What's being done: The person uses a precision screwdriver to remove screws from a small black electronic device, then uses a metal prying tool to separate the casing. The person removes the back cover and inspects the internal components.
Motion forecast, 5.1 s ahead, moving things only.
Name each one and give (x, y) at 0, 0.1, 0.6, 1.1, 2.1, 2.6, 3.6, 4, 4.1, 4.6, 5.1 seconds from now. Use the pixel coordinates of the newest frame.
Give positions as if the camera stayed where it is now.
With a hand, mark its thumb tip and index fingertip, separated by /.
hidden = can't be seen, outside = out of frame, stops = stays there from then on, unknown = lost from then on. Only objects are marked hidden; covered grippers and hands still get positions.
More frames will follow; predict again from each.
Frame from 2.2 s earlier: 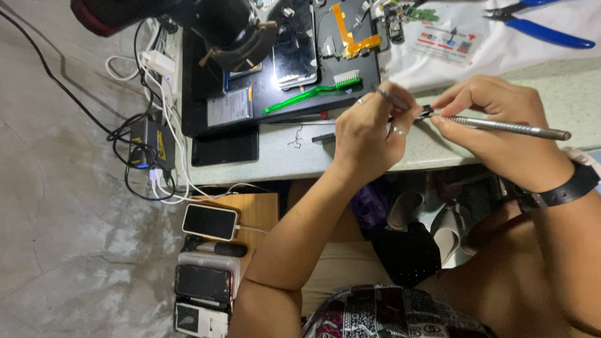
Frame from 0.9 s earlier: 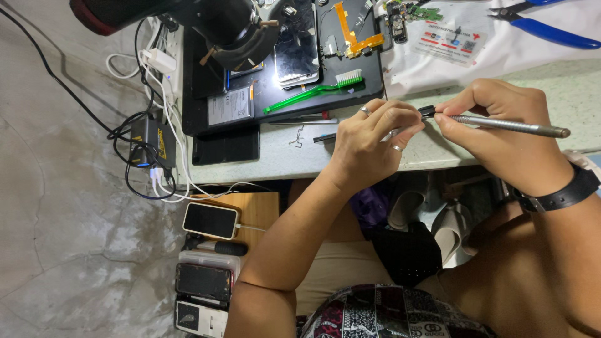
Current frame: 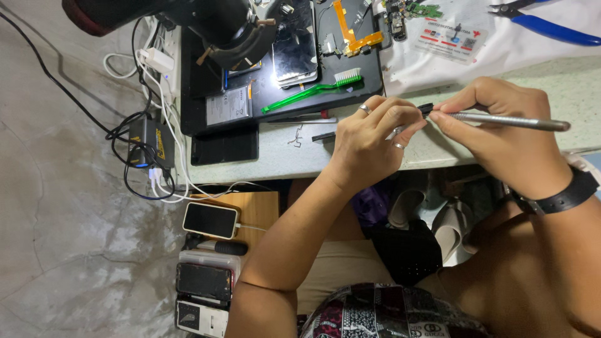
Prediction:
silver precision screwdriver: (502, 120) (503, 123) (490, 123) (484, 124) (489, 123) (498, 124) (502, 109) (502, 107) (502, 108) (499, 113) (497, 114)
thin metal prying tool: (394, 131) (394, 131) (393, 127) (395, 131) (385, 94) (389, 106) (384, 117) (383, 119) (381, 122) (381, 130) (375, 106)
left hand: (417, 122)/(414, 118) (418, 121)/(414, 116) (415, 123)/(414, 114) (413, 123)/(417, 114) (410, 111)/(402, 100) (413, 113)/(405, 107) (403, 119)/(404, 115) (401, 121)/(402, 116) (396, 126)/(404, 117) (405, 126)/(404, 120) (415, 114)/(394, 108)

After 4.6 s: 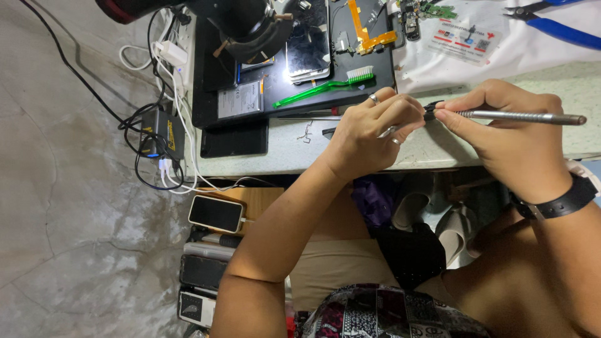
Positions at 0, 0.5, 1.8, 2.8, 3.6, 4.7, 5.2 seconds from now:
silver precision screwdriver: (515, 116) (512, 117) (512, 119) (514, 117) (509, 120) (523, 100) (527, 96)
thin metal prying tool: (393, 130) (388, 105) (398, 134) (405, 112) (394, 126) (380, 101) (380, 107)
left hand: (417, 126)/(416, 120) (428, 115)/(407, 108) (432, 119)/(416, 119) (430, 110)/(414, 108) (424, 118)/(408, 118) (417, 109)/(401, 104) (419, 108)/(402, 103)
right hand: (444, 113)/(454, 115) (444, 113)/(454, 114) (448, 116)/(457, 113) (446, 114)/(457, 110) (440, 111)/(451, 110) (444, 104)/(456, 102) (443, 102)/(451, 103)

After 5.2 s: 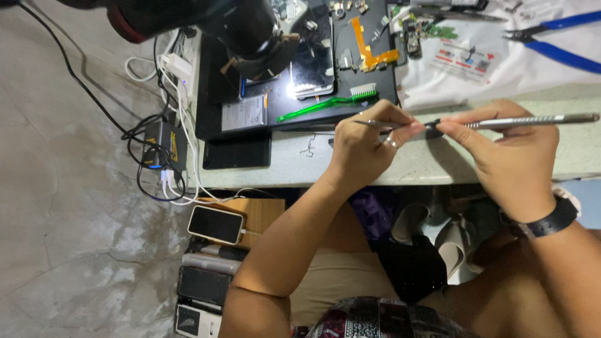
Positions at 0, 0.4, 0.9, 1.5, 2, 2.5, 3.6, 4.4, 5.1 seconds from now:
silver precision screwdriver: (526, 121) (518, 127) (518, 132) (520, 134) (528, 133) (528, 127) (528, 122) stops
thin metal prying tool: (383, 125) (383, 128) (383, 131) (354, 127) (396, 131) (391, 134) (397, 179) (386, 136) (398, 140)
left hand: (421, 128)/(405, 122) (421, 130)/(409, 124) (421, 134)/(407, 126) (398, 116)/(396, 110) (423, 133)/(400, 116) (425, 134)/(402, 124) (421, 159)/(418, 156) (425, 132)/(397, 123) (430, 137)/(407, 130)
right hand: (445, 123)/(452, 124) (448, 135)/(453, 129) (449, 137)/(456, 122) (451, 136)/(457, 125) (452, 138)/(458, 129) (455, 135)/(460, 129) (452, 133)/(462, 130) (450, 132)/(463, 129) (453, 132)/(467, 128)

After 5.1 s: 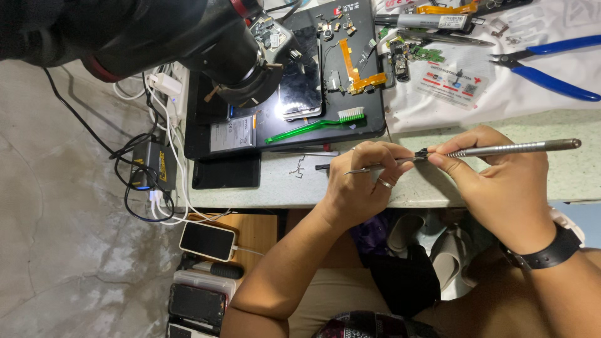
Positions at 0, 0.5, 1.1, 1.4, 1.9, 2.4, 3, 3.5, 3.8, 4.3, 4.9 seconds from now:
silver precision screwdriver: (507, 149) (508, 148) (504, 137) (500, 135) (500, 136) (498, 135) (493, 139) (494, 140) (496, 141) (515, 141) (498, 153)
thin metal prying tool: (378, 167) (381, 175) (375, 171) (372, 171) (380, 178) (381, 156) (379, 197) (387, 162) (388, 141) (385, 144) (383, 142)
left hand: (411, 163)/(387, 158) (409, 166)/(392, 160) (408, 164)/(384, 157) (410, 164)/(382, 155) (409, 167)/(389, 163) (412, 158)/(387, 148) (412, 176)/(401, 181) (412, 163)/(397, 152) (409, 153)/(399, 138) (410, 154)/(397, 141) (409, 151)/(394, 137)

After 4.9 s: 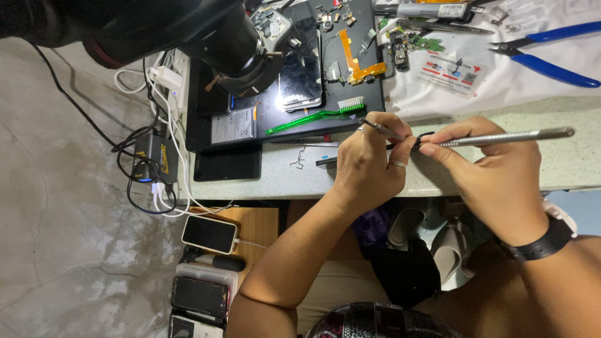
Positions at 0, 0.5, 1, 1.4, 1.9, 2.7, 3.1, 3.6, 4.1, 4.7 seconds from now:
silver precision screwdriver: (501, 138) (510, 132) (498, 134) (492, 142) (491, 142) (489, 139) (497, 134) (476, 143) stops
thin metal prying tool: (384, 130) (384, 127) (385, 124) (387, 136) (386, 179) (390, 131) (382, 122) (382, 165) (402, 189) (389, 118)
left hand: (410, 139)/(395, 123) (411, 139)/(396, 125) (410, 138)/(395, 121) (411, 143)/(396, 130) (402, 164)/(405, 159) (408, 143)/(398, 131) (403, 140)/(392, 121) (401, 153)/(404, 149) (403, 161)/(412, 154) (405, 136)/(394, 119)

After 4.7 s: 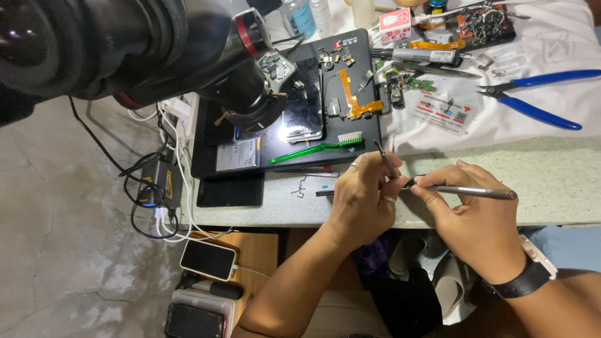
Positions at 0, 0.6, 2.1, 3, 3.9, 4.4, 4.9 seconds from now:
silver precision screwdriver: (467, 191) (467, 192) (467, 194) (475, 190) (465, 194) (465, 190) (473, 180)
thin metal prying tool: (387, 161) (386, 154) (373, 174) (371, 174) (354, 207) (355, 220) (347, 189)
left hand: (402, 178)/(391, 163) (402, 175)/(390, 157) (394, 182)/(383, 173) (392, 181)/(379, 173) (384, 193)/(373, 191) (385, 198)/(374, 200) (382, 185)/(363, 182)

